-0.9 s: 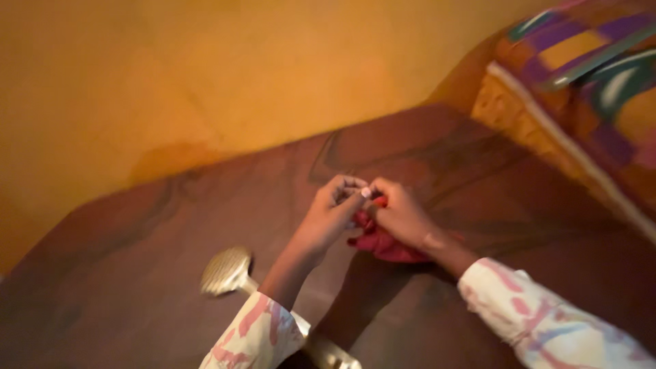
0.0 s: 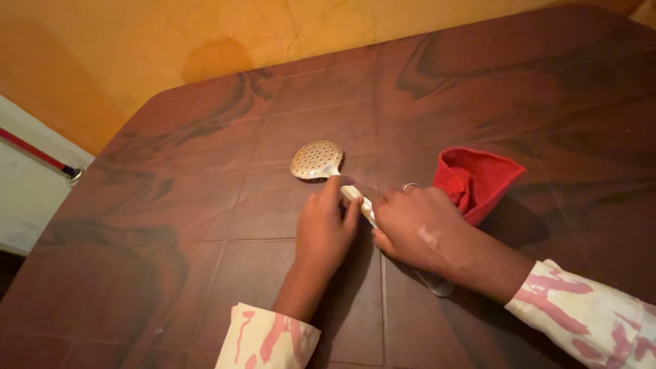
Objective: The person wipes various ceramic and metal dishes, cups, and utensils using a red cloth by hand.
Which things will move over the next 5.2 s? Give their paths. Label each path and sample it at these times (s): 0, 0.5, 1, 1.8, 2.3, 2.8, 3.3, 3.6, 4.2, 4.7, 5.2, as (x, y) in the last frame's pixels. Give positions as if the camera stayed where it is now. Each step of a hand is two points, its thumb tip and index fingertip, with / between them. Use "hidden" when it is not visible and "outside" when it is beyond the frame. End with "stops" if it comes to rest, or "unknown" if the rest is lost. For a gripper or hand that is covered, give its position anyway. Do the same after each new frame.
perforated metal skimmer: (364, 208) (391, 172) (401, 148) outside outside outside outside outside outside stops
red cloth: (469, 184) (470, 202) (483, 200) (520, 120) outside outside outside outside outside (540, 85) (418, 179)
left hand: (360, 202)/(350, 184) (389, 207)/(376, 167) (422, 214)/(392, 167) (493, 100)/(490, 117) outside outside outside outside outside (521, 41)/(521, 42) (387, 154)/(391, 159)
right hand: (377, 237)/(387, 218) (403, 182)/(402, 192) (409, 166)/(403, 180) (523, 11)/(514, 18) outside outside outside outside outside (546, 1)/(541, 14) (419, 133)/(418, 131)

